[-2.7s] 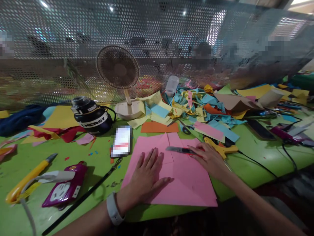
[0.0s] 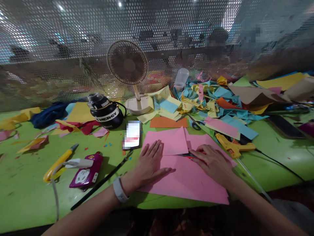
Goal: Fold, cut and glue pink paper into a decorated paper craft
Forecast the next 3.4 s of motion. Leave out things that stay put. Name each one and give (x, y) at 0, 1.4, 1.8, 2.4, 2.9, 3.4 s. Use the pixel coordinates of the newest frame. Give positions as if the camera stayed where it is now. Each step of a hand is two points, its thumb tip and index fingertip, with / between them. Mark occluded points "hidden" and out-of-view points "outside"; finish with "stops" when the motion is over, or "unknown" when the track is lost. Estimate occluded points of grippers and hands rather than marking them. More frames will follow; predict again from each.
red and black craft knife: (190, 156) (177, 158) (179, 159) (176, 158) (175, 158) (183, 152)
left hand: (170, 172)/(165, 144) (168, 166)/(165, 144) (168, 145)/(161, 151) (170, 150)/(161, 151) (170, 151)/(160, 151) (167, 149)/(164, 145)
right hand: (193, 158)/(189, 151) (183, 162)/(179, 156) (185, 162)/(181, 156) (183, 163)/(179, 157) (182, 163)/(178, 156) (203, 158)/(192, 147)

